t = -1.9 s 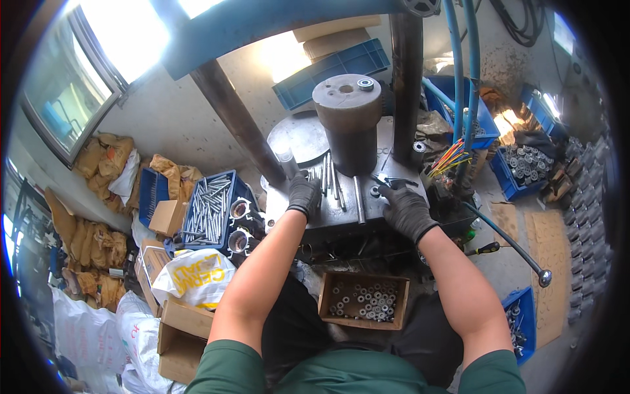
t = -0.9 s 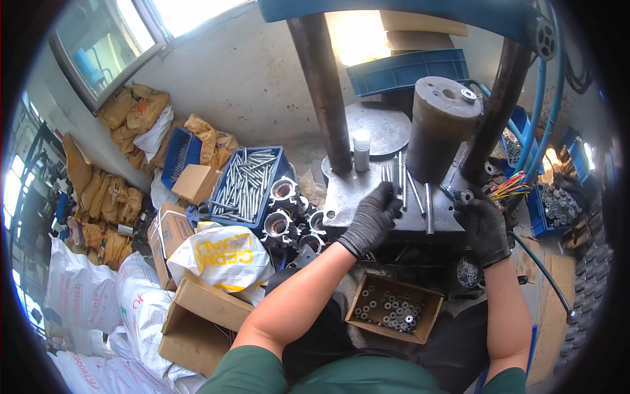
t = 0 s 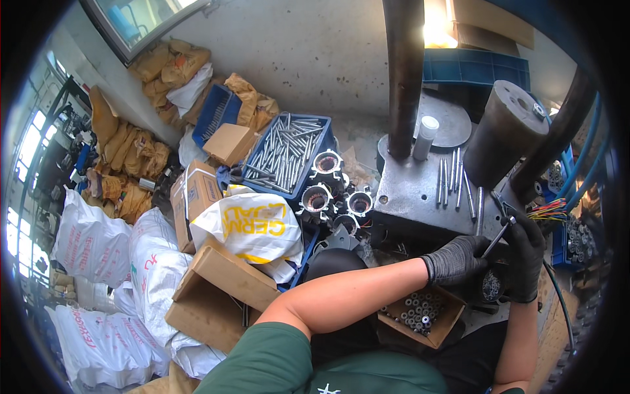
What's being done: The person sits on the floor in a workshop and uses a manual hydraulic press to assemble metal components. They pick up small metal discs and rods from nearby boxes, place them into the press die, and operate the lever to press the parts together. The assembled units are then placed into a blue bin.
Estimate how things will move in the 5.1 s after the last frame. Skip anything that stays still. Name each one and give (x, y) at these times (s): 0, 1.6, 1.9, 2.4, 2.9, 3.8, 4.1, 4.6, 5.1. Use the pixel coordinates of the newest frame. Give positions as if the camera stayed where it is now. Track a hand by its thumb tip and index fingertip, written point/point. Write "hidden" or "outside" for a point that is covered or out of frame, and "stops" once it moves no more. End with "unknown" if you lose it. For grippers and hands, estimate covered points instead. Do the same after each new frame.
steel shaft: (497, 239) (539, 374) hidden hidden hidden hidden hidden hidden hidden
round metal disc with holes: hidden hidden hidden hidden hidden hidden hidden outside (540, 333)
left hand: (483, 264)/(494, 248) (489, 276)/(500, 265) (470, 304)/(481, 301) (427, 282)/(438, 282) (425, 276)/(431, 272) (422, 282)/(425, 275) (424, 289)/(428, 280) (440, 298)/(448, 291) (476, 322)/(489, 310)
right hand: (516, 229)/(512, 215) (532, 377)/(542, 367) outside outside outside outside outside outside (534, 358)/(543, 325)

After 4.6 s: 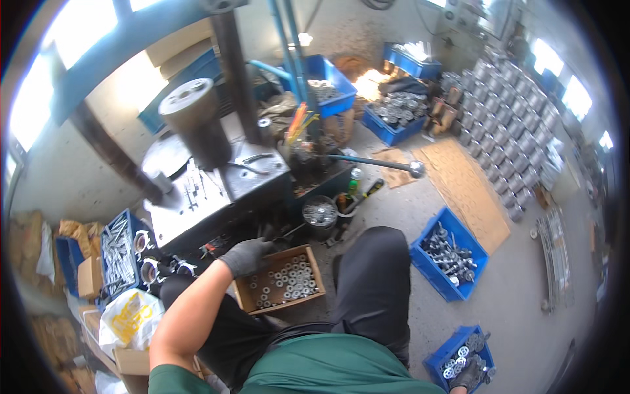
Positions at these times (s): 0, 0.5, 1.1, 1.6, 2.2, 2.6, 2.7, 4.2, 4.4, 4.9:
steel shaft: hidden hidden (258, 204) (273, 227) (277, 226) (276, 220) (278, 220) (264, 220) (258, 220) (200, 174)
round metal disc with holes: (482, 370) (344, 203) (185, 114) (198, 94) stops
steel sleeve tube: (226, 184) (226, 184) (226, 184) (240, 186) (246, 185) (250, 185) (252, 185) (246, 184) (244, 179) (166, 147)
press lever with ball knob: (372, 162) (372, 162) (372, 162) (372, 162) (372, 162) (372, 162) (372, 162) (372, 162) (374, 163) (351, 117)
dark-rimmed bearing ring: hidden (191, 92) (204, 88) (213, 86) (273, 148) (256, 150) stops
small metal washer: hidden hidden (258, 203) (270, 222) (273, 221) (273, 215) (275, 214) (262, 213) (256, 216) (190, 158)
small metal washer: hidden hidden hidden hidden hidden hidden (255, 127) (193, 90) stops
left hand: (275, 261)/(280, 251) (295, 252)/(301, 234) (269, 219)/(263, 199) (278, 230)/(275, 218) (277, 229)/(276, 220) (279, 222)/(277, 212) (278, 222)/(276, 213) (266, 222)/(261, 207) (261, 224)/(253, 206) (199, 159)/(183, 148)
right hand: (482, 358)/(483, 354) (349, 224)/(338, 196) (184, 129)/(183, 103) (215, 85)/(218, 79) (280, 153)/(281, 149) (266, 128)/(255, 123) (254, 118)/(243, 112) (302, 143)/(302, 129) (403, 169)/(406, 159) (352, 59)/(346, 44)

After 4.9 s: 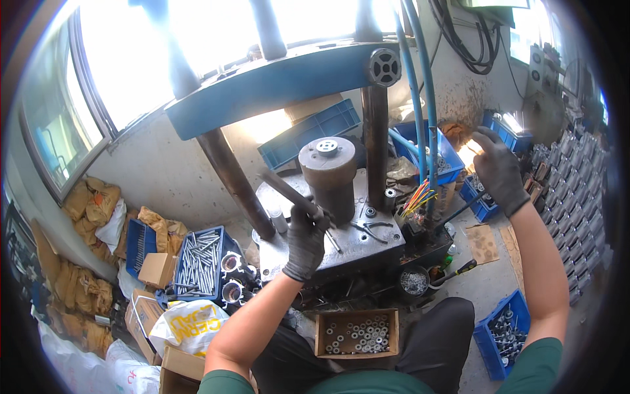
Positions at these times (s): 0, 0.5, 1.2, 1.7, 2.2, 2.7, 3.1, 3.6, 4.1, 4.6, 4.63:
steel shaft: (326, 231) (307, 137) (311, 136) (317, 130) (325, 129) (326, 128) (325, 128) (325, 130) (325, 132) (330, 133) (332, 133)
steel sleeve tube: (287, 191) (257, 124) (281, 105) (301, 92) (313, 92) (318, 88) (318, 89) (318, 93) (317, 95) (321, 91) (323, 92)
press lever with ball knob: (467, 206) (476, 197) (476, 199) (474, 202) (463, 247) (461, 265) (458, 264) (459, 260) (456, 218) (461, 255) (463, 258)
left hand: (328, 218)/(312, 202) (307, 130)/(295, 127) (315, 131)/(306, 119) (322, 127)/(318, 119) (326, 129)/(321, 122) (330, 128)/(323, 120) (329, 129)/(323, 122) (330, 130)/(323, 124) stops
right hand: (478, 154)/(476, 138) (459, 145)/(467, 145) (467, 148)/(467, 147) (469, 154)/(472, 154) (487, 279)/(482, 269) (481, 316)/(481, 311) (479, 313)/(483, 312) (487, 305)/(482, 301) (491, 176)/(486, 165) (492, 294)/(486, 286) (490, 302)/(485, 296)

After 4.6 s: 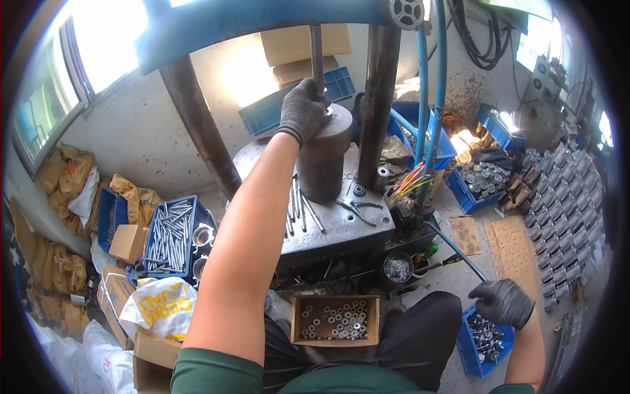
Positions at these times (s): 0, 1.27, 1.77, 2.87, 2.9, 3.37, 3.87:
steel sleeve tube: (317, 55) (313, 66) (314, 69) (316, 68) (317, 68) (333, 70) (342, 216)
press lever with ball knob: (459, 252) (456, 256) (455, 253) (456, 243) (459, 240) (453, 190) (463, 236)
left hand: (325, 100)/(319, 91) (310, 96)/(319, 90) (313, 95)/(322, 92) (315, 96)/(321, 89) (315, 97)/(321, 89) (325, 108)/(329, 93) (357, 246)/(360, 250)
right hand: (480, 301)/(475, 294) (473, 311)/(472, 307) (477, 304)/(475, 301) (487, 267)/(485, 260) (492, 253)/(489, 245) (473, 125)/(473, 124) (491, 188)/(489, 181)

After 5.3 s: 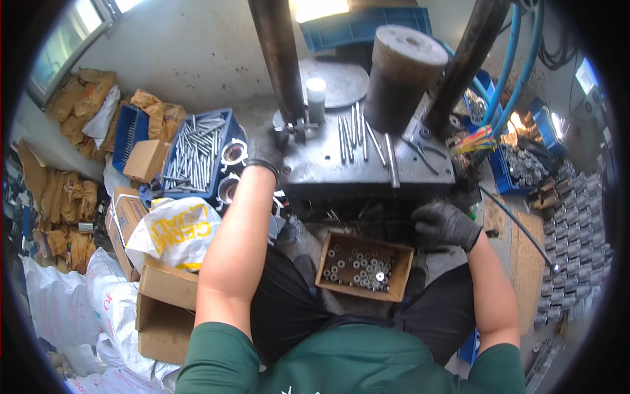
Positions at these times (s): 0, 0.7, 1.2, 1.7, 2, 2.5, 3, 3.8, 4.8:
left hand: (268, 124)/(272, 128) (369, 127)/(367, 122) (372, 131)/(370, 130) (369, 132)/(366, 131) (364, 137)/(360, 133) (370, 133)/(368, 129) stops
right hand: (418, 228)/(414, 216) (357, 284)/(356, 281) (344, 283)/(344, 279) (333, 276)/(332, 270) (333, 269)/(336, 257) (334, 266)/(332, 253) (344, 270)/(339, 260) (333, 269)/(331, 264) (341, 262)/(342, 258)

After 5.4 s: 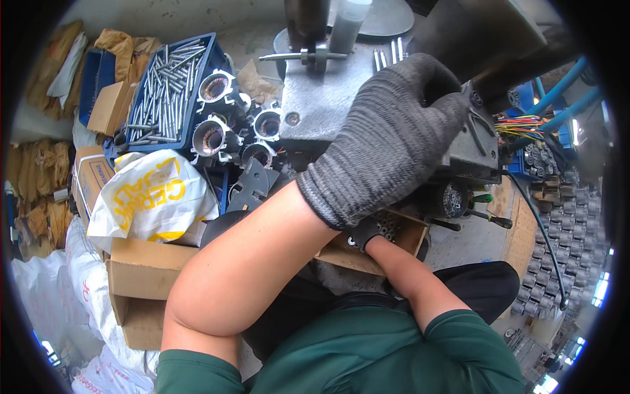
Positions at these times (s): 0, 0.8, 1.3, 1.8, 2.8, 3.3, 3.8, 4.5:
steel shaft: hidden (392, 69) (392, 69) (406, 99) (490, 190) (493, 198) (547, 266) (444, 350)
small metal washer: hidden hidden hidden (466, 110) (492, 162) (495, 171) (536, 246) hidden
left hand: (462, 101)/(447, 96) (381, 112)/(375, 88) (361, 99)/(353, 76) (408, 111)/(416, 93) (459, 208)/(457, 188) (460, 211)/(458, 194) (461, 229)/(463, 209) (374, 244)/(387, 230)
right hand: (341, 227)/(345, 217) (457, 199)/(453, 189) (447, 119)/(445, 100) (478, 112)/(478, 98) (508, 153)/(482, 143) (510, 168)/(487, 145) (524, 262)/(535, 246) (436, 353)/(441, 349)

